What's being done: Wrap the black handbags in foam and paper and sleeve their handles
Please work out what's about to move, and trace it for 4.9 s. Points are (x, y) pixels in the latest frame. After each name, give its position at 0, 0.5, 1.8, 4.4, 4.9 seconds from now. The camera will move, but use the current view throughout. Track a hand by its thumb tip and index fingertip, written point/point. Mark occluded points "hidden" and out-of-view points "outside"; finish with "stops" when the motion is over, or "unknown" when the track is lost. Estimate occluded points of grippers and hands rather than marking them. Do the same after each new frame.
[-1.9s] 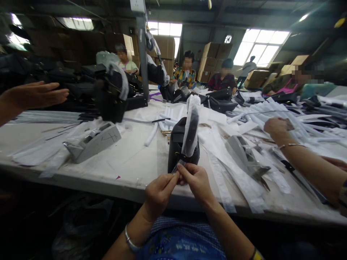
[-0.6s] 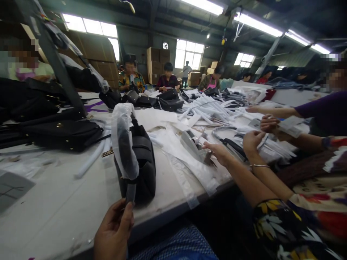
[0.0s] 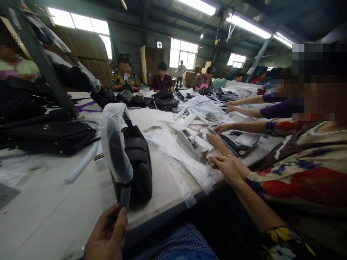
black handbag with wrapped handle: (133, 166) (126, 166) (126, 161) hidden hidden
black handbag with wrapped handle: (54, 137) (54, 137) (54, 137) (77, 134) (62, 124)
translucent strap sleeve: (125, 199) (122, 206) (121, 218) hidden hidden
left hand: (128, 208)/(122, 205) (125, 211)/(124, 206) (127, 214)/(131, 223) (96, 114)/(91, 115) (68, 102)/(62, 107)
right hand: (207, 156)/(208, 159) (125, 207)/(129, 217) (125, 203)/(118, 205) unknown

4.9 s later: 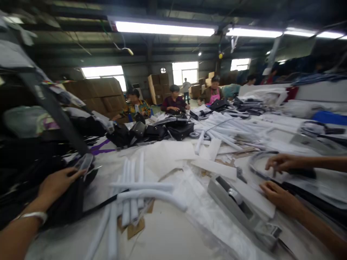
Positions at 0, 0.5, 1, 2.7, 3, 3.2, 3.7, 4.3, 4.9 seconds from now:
black handbag with wrapped handle: (68, 199) outside outside outside outside outside outside outside outside
translucent strap sleeve: hidden hidden hidden (70, 243) outside hidden hidden hidden hidden
right hand: (251, 195)/(250, 212) outside outside/(176, 259) unknown

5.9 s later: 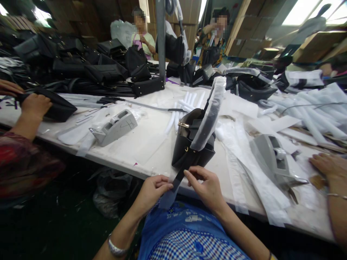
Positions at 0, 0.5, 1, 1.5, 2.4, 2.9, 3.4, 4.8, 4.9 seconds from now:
translucent strap sleeve: (169, 195) (181, 175) (180, 174) (185, 169) (181, 168) (182, 169) (182, 170) (184, 178) (184, 178)
left hand: (174, 185)/(173, 184) (189, 156)/(190, 156) (182, 167)/(182, 166) (180, 181)/(189, 173) (188, 175)/(180, 171) unknown
right hand: (186, 172)/(186, 175) (192, 163)/(190, 165) (187, 159)/(188, 171) (186, 162)/(188, 176) (287, 158)/(285, 158) (327, 171)/(306, 175) (289, 186)/(282, 189) (193, 172)/(197, 152) (192, 172)/(196, 152)

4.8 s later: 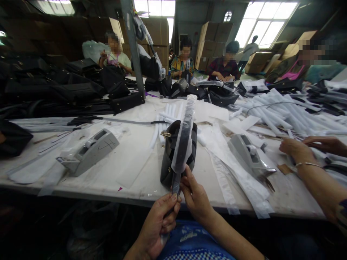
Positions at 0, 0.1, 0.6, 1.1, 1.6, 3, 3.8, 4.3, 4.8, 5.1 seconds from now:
black handbag with wrapped handle: (179, 153) (179, 153) (178, 154) (179, 155) (181, 157) hidden hidden (192, 158) stops
translucent strap sleeve: (174, 194) (174, 194) (175, 197) (176, 192) (182, 197) hidden hidden hidden hidden hidden
translucent strap sleeve: hidden hidden hidden hidden hidden hidden (143, 139) (141, 211) (141, 220) (152, 218)
left hand: (178, 196)/(178, 202) (179, 196)/(179, 202) (179, 198)/(179, 205) (180, 195)/(183, 194) (176, 186)/(181, 192) (143, 112)/(140, 111) (146, 133)/(143, 132) (144, 210)/(140, 204) (145, 217)/(143, 210) (157, 197)/(157, 195)
right hand: (182, 185)/(183, 163) (181, 184)/(182, 163) (179, 187)/(181, 161) (178, 180)/(185, 161) (203, 85)/(184, 104) unknown

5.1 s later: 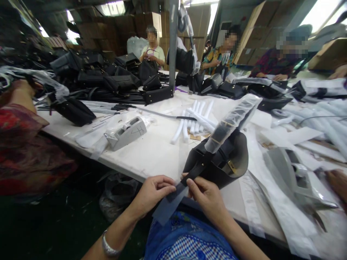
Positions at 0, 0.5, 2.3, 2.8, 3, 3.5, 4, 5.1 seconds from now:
black handbag with wrapped handle: (217, 160) (222, 159) hidden hidden hidden (217, 169) (216, 163) (216, 164)
translucent strap sleeve: (169, 204) (187, 189) hidden hidden hidden (193, 186) (191, 190) (194, 194)
left hand: (177, 187)/(176, 185) (194, 170)/(193, 167) unknown
right hand: (188, 179)/(184, 188) (199, 174)/(194, 186) (316, 179)/(314, 185) outside/(335, 205) (334, 210)/(322, 213) (238, 204)/(226, 192) (195, 188)/(211, 165) (203, 194)/(211, 170)

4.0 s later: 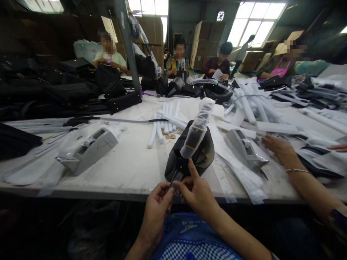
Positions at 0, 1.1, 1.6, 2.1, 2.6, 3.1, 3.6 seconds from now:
translucent strap sleeve: (173, 186) (176, 189) (176, 188) (174, 201) (175, 200) (179, 201) (178, 195)
left hand: (174, 188)/(173, 186) (178, 192)/(180, 201) (178, 191)/(180, 206) (175, 184)/(174, 184) (176, 179)/(177, 184) (180, 181)/(180, 183) (182, 183)/(181, 179)
right hand: (176, 183)/(186, 157) (184, 187)/(186, 162) (179, 188)/(194, 161) (179, 187)/(192, 159) (180, 193)/(192, 163) (184, 191)/(194, 163) (183, 193)/(189, 164)

